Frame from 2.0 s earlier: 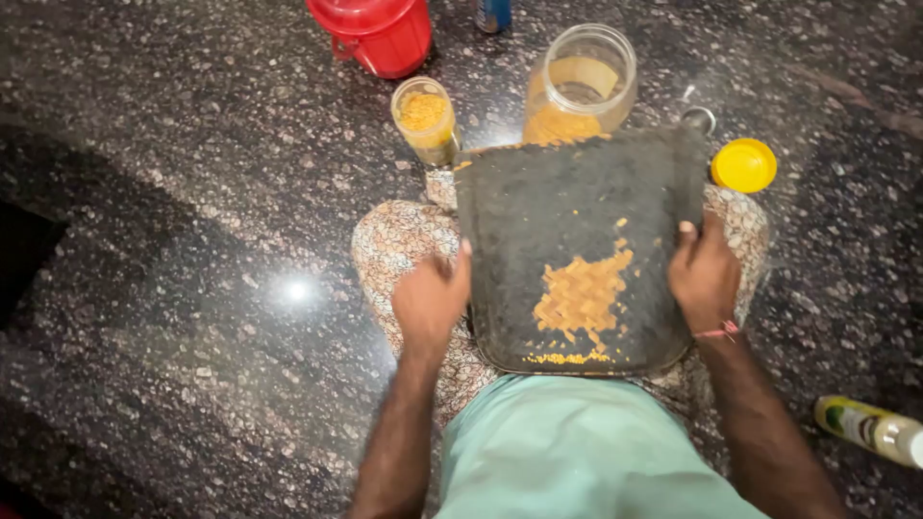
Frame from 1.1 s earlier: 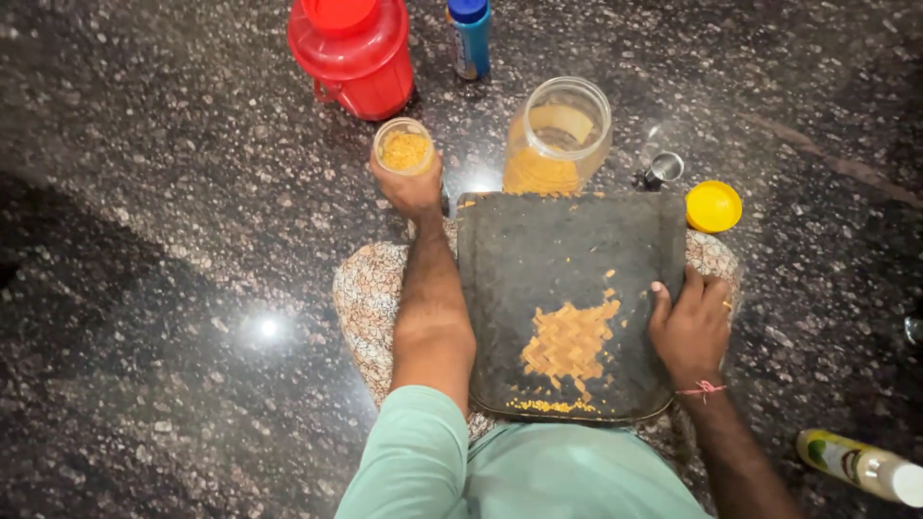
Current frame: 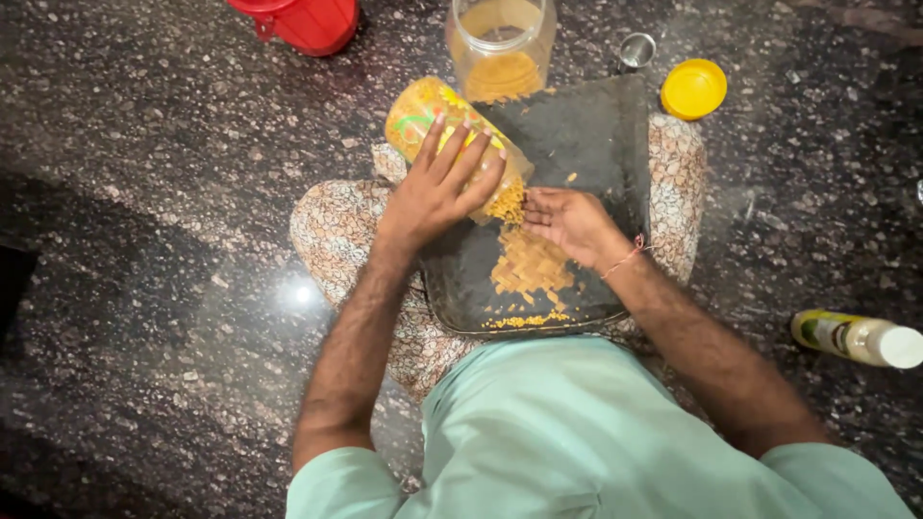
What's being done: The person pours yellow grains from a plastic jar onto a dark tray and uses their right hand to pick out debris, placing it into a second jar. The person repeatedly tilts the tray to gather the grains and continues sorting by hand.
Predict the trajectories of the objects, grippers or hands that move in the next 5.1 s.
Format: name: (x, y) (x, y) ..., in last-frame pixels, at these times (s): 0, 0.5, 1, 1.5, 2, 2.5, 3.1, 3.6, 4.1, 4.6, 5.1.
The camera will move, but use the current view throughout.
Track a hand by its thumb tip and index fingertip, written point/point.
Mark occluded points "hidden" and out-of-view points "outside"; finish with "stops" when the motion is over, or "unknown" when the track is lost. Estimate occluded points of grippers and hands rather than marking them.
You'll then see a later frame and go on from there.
dark winnowing tray: (537, 209) (537, 209) (537, 209) (537, 209) (537, 209) (537, 209) (537, 210) (525, 195) (534, 197) (535, 190) (542, 200)
small floral plastic jar of yellow grains: (459, 147) (470, 148) (472, 169) (367, 91) (351, 89) (356, 97) (381, 94) stops
left hand: (474, 177)/(500, 152) (484, 186)/(516, 167) (487, 209)/(494, 143) (394, 115)/(311, 52) (374, 72)/(304, 71) (382, 92)/(303, 97) (444, 280)/(448, 238) (428, 262)/(441, 227) (425, 255)/(451, 226) (425, 245)/(447, 215) (433, 250)/(454, 225)
right hand: (539, 192)/(524, 191) (552, 218)/(542, 203) (586, 222)/(558, 207) (515, 235)/(515, 175) (544, 260)/(533, 247) (533, 220)/(515, 218) (533, 285)/(510, 251) (535, 208)/(519, 198) (517, 259)/(471, 198) (559, 185)/(567, 133) (547, 146)/(538, 130)

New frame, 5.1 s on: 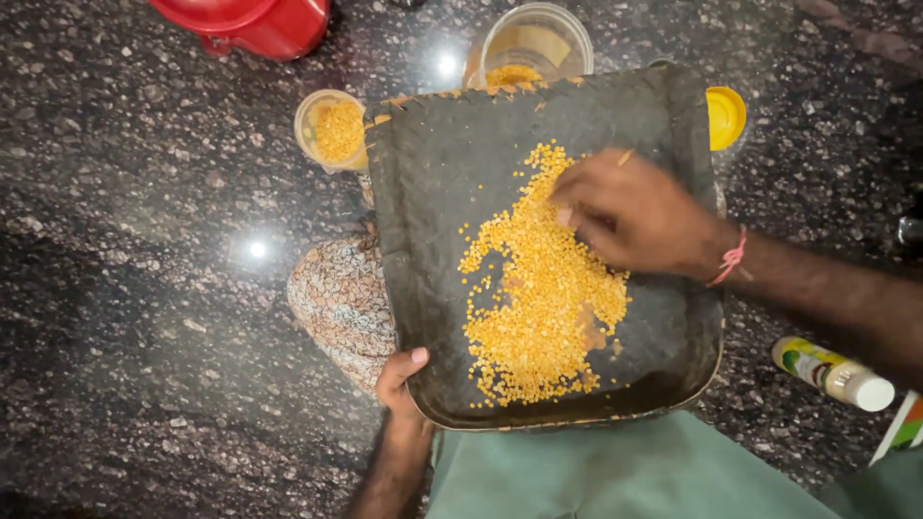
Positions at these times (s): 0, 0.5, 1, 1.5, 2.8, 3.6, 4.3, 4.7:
left hand: (416, 353)/(439, 308) (412, 350)/(436, 303) (412, 345)/(437, 299) (407, 338)/(436, 306) (401, 323)/(431, 303) (399, 321)/(432, 298) (395, 314)/(427, 293) (392, 313)/(425, 290)
right hand: (564, 224)/(552, 205) (579, 168)/(559, 148) (551, 149)/(561, 103) (533, 73)/(537, 38) (537, 136)/(490, 95) (540, 89)/(557, 38) (540, 219)/(491, 136) (536, 147)/(498, 51)

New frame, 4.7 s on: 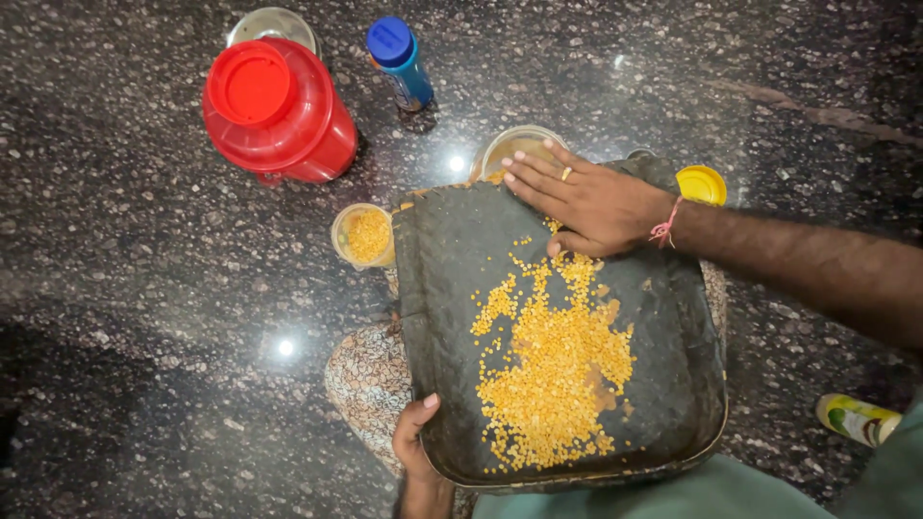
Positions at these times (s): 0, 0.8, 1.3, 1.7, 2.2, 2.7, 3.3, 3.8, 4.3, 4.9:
right hand: (545, 247)/(509, 179) (556, 223)/(563, 172) (528, 174)/(533, 152) (524, 213)/(525, 201) (537, 383)/(489, 336) (581, 330)/(567, 322) (570, 296)/(584, 241) (546, 220)/(550, 202) (530, 244)/(528, 230) (517, 223)/(528, 163)

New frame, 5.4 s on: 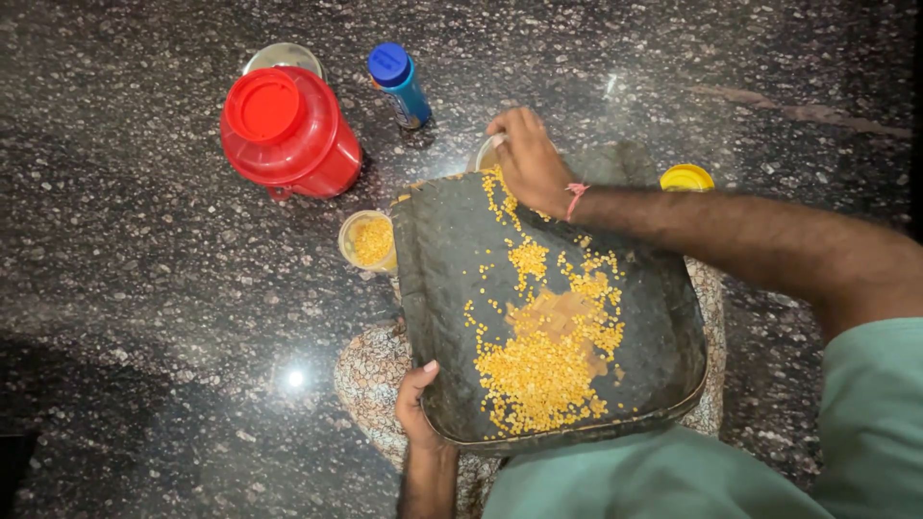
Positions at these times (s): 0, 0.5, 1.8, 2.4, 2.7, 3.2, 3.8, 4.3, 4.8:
dark winnowing tray: (548, 301) (548, 300) (552, 303) (543, 298) (540, 299) (564, 278) (593, 307) (587, 333) (545, 318)
left hand: (428, 363)/(452, 335) (426, 363)/(451, 337) (431, 359)/(454, 336) (439, 372)/(465, 345) (455, 389)/(477, 351) (468, 376)/(483, 331) (479, 383)/(498, 354) (475, 414)/(494, 365) (453, 433)/(479, 385)
right hand: (501, 145)/(493, 129) (508, 242)/(489, 177) (494, 148)/(494, 96) (497, 137)/(480, 117) (610, 194)/(604, 164) (701, 316)/(709, 294) (721, 311)/(708, 337) (716, 326)/(701, 326) (642, 412)/(624, 401)

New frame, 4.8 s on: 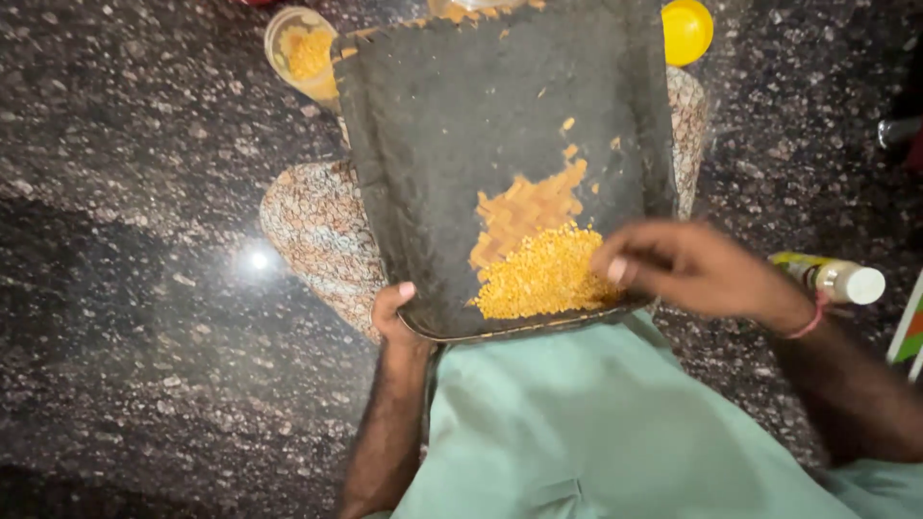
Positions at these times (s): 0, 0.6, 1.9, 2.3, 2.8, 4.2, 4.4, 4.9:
dark winnowing tray: (512, 173) (526, 193) (536, 199) (535, 195) (526, 192) (530, 204) stops
left hand: (402, 291)/(433, 244) (404, 305)/(432, 250) (408, 310)/(435, 262) (407, 308)/(435, 261) (404, 303)/(435, 257) stops
right hand: (606, 273)/(587, 262) (581, 218)/(549, 216) (571, 199)/(535, 187) (560, 174)/(541, 165) (527, 274)/(463, 205) (533, 104)/(551, 41) (530, 49)/(537, 15) (522, 132)/(494, 114)

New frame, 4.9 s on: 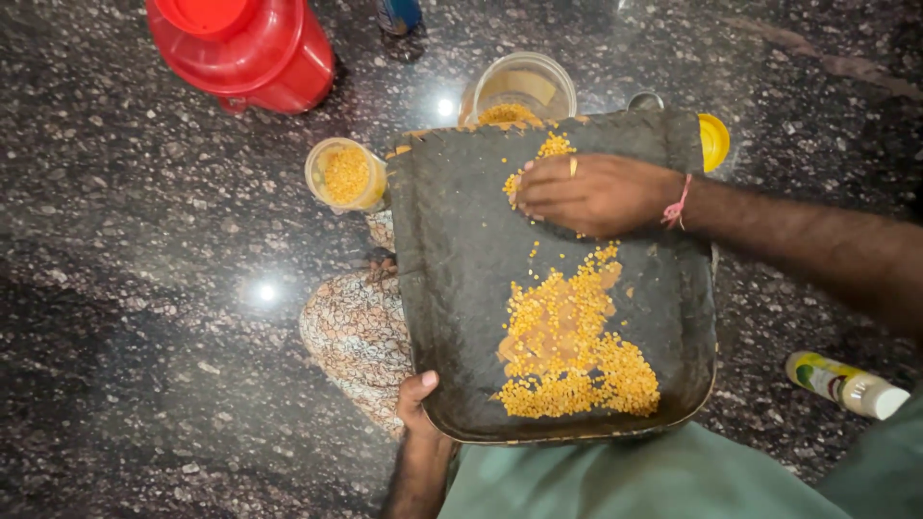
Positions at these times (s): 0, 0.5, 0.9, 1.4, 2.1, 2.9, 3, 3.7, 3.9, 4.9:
left hand: (426, 374)/(457, 332) (426, 376)/(459, 333) (425, 371)/(456, 324) (421, 364)/(453, 325) (417, 359)/(450, 324) (416, 355)/(449, 326) stops
right hand: (547, 220)/(521, 205) (529, 209)/(499, 177) (579, 208)/(589, 150) (526, 151)/(540, 101) (507, 200)/(481, 184) (506, 119)/(492, 101) (503, 138)/(476, 112) (545, 158)/(562, 91) (530, 141)/(547, 94) (494, 110)/(502, 53)

